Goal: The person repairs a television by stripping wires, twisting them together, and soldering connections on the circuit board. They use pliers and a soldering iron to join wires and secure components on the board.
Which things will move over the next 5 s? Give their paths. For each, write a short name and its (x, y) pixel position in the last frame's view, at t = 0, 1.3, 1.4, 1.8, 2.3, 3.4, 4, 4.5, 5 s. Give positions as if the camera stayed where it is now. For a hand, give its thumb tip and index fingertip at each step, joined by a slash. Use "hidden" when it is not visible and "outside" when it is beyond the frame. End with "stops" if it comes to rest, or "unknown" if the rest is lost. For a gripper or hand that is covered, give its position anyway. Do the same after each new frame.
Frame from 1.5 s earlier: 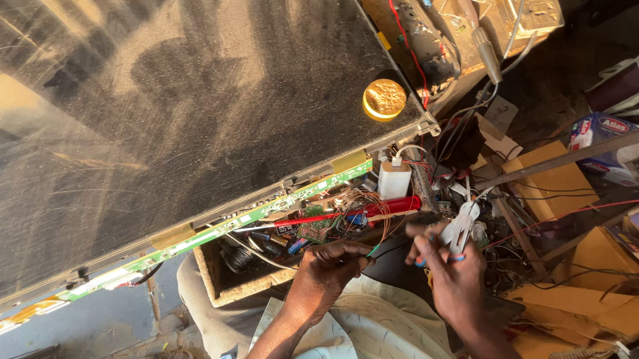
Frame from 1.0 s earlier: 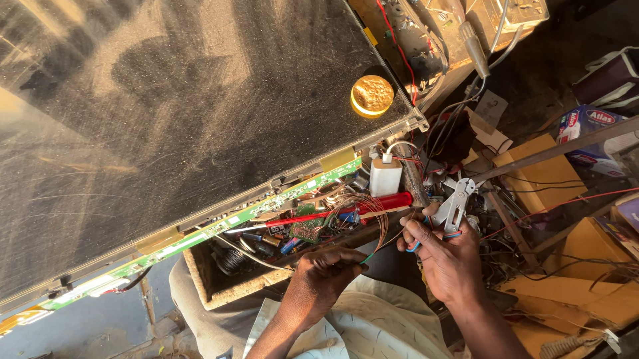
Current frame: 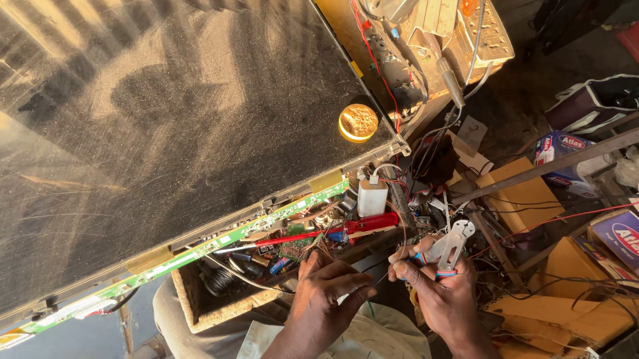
pliers with blue and red handles: (449, 247) (444, 201) (445, 201) (448, 202) (441, 198) (380, 274) stops
thin copper-brown wire: (403, 234) (388, 220) (390, 220) (394, 224) (392, 223) (347, 203) (352, 204) (354, 204) (357, 202)
green wire: (371, 309) (360, 278) (359, 281) (364, 286) (363, 294) (361, 281) stops
left hand: (374, 294)/(370, 281) (343, 275)/(342, 266) (343, 276)/(343, 271) (353, 280)/(350, 271) (355, 288)/(362, 281) (352, 275)/(359, 260) stops
right hand: (403, 267)/(416, 251) (397, 226)/(409, 204) (399, 224)/(411, 203) (406, 220)/(420, 203) (402, 215)/(415, 200) (390, 281)/(383, 253) (393, 287)/(383, 259) (389, 287)/(379, 259) (388, 290)/(378, 263)

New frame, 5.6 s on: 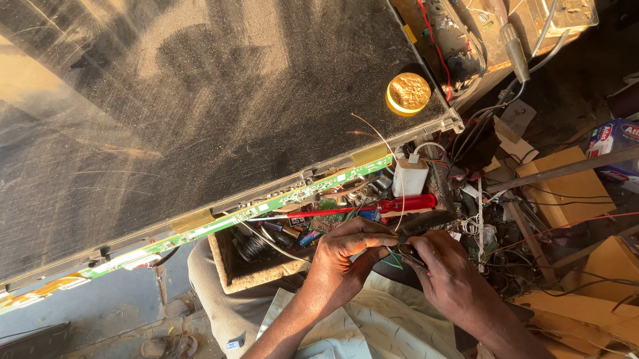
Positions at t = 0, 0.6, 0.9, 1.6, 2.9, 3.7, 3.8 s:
pliers with blue and red handles: (412, 256) (412, 252) (420, 220) (404, 210) stops
thin copper-brown wire: (399, 176) (398, 171) (394, 174) (438, 181) hidden hidden hidden
green wire: (393, 261) (393, 259) (392, 263) (423, 281) (588, 224) hidden hidden
left hand: (387, 252)/(398, 241) (385, 251)/(394, 236) (384, 255)/(391, 237) (414, 277)/(422, 256) (411, 263)/(423, 255) (442, 269)/(458, 263) (441, 274)/(457, 269)
right hand: (418, 271)/(411, 241) (417, 267)/(414, 241) (416, 233)/(426, 198) (441, 302)/(432, 296) (584, 236)/(592, 232) unknown

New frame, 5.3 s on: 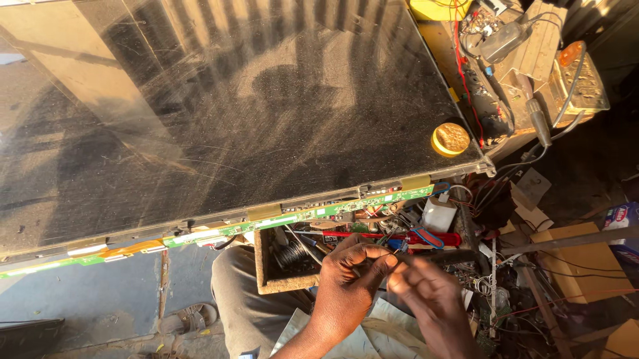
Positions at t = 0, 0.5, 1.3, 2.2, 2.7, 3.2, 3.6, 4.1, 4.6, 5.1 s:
thin copper-brown wire: (390, 261) (384, 288) (371, 270) (383, 246) (389, 233) (411, 241) (410, 242) (407, 241) (399, 245) (384, 252)
round yellow flux tin: (450, 140) (450, 140) (450, 140) (450, 140) (471, 164) (429, 233) (422, 236) (420, 234) (472, 183) (445, 124)
left hand: (392, 261)/(393, 261) (388, 268)/(388, 263) (372, 252)/(375, 252) (342, 257)/(328, 266) (392, 240)/(387, 246) (410, 244)/(411, 253) (407, 245)/(408, 253) (403, 247)/(402, 254) (395, 251)/(394, 255) (381, 258)/(384, 263)
right hand: (396, 279)/(392, 262) (398, 264)/(394, 252) (390, 253)/(383, 247) (438, 169)/(466, 128) (457, 188)/(488, 157) (424, 254)/(445, 219) (418, 253)/(433, 221) (414, 253)/(429, 220) (458, 201)/(488, 170) (485, 128)/(513, 102)

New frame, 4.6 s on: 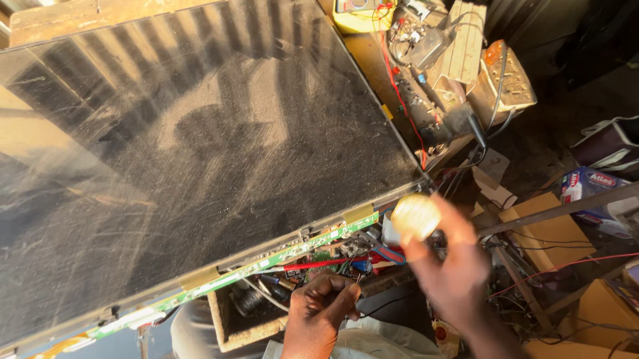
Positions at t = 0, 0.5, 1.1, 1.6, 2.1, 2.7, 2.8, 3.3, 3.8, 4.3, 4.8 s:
thin copper-brown wire: (358, 280) (344, 290) (351, 287) (364, 287) (374, 296) stops
round yellow flux tin: (414, 216) (382, 153) stops
soldering iron: (469, 112) (476, 114) (483, 116) (498, 260) (450, 284) (444, 286) stops
left hand: (354, 288)/(355, 292) (342, 298)/(346, 302) (349, 295)/(350, 300) (360, 295)/(359, 301) (368, 305)/(360, 313) (371, 306)/(363, 312) stops
right hand: (406, 234)/(429, 200) (425, 147)/(447, 118) (492, 134)/(499, 127) (561, 269)/(546, 268) (494, 278)/(477, 269) (486, 280)/(472, 275) stops

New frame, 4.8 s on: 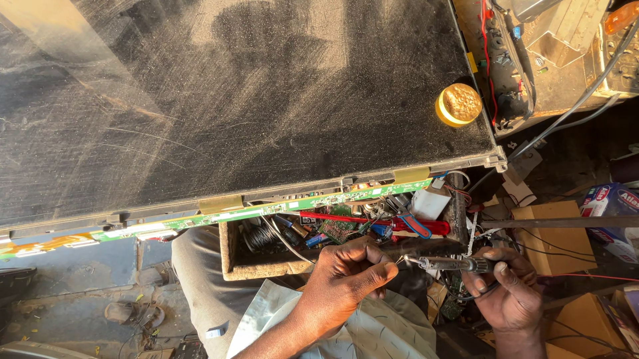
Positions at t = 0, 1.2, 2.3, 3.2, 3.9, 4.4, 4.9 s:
soldering iron: (465, 264) (466, 265) (471, 262) (466, 268) (465, 267) (465, 266) (480, 251)
right hand: (505, 268)/(492, 257) (503, 271)/(492, 262) (509, 269)/(497, 258) (503, 273)/(494, 260) (502, 272)/(492, 263) (502, 270)/(492, 261) (525, 264)/(513, 255)

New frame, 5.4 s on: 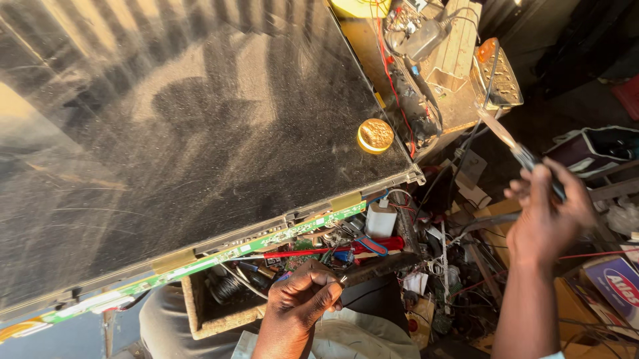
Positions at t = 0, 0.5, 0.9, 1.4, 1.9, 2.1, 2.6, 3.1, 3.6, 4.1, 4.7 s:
thin copper-brown wire: (342, 279) (342, 270) (345, 265) (353, 272) (351, 272) (351, 272) (350, 268) (349, 267) (330, 259) stops
round yellow flux tin: (375, 136) (375, 136) (375, 136) (375, 136) (375, 136) (375, 136) (375, 136) (375, 136) (375, 136) (375, 213) (343, 259)
soldering iron: (517, 150) (479, 102) (463, 110) stops
left hand: (338, 288)/(335, 288) (336, 281)/(332, 280) (341, 274)/(342, 274) (348, 279)/(350, 274) (349, 282)/(350, 276) (349, 282)/(350, 277) (344, 276)/(348, 277) (343, 273)/(345, 275) (328, 271)/(329, 273) stops
right hand: (540, 170)/(542, 163) (480, 116)/(491, 108) (442, 195)/(445, 186) (365, 278)/(360, 267) (363, 278)/(357, 272) (362, 277)/(357, 271) (360, 274)/(355, 268) (359, 272)/(354, 268) (392, 157)/(413, 113) (371, 235)/(383, 184) (350, 280)/(363, 246)

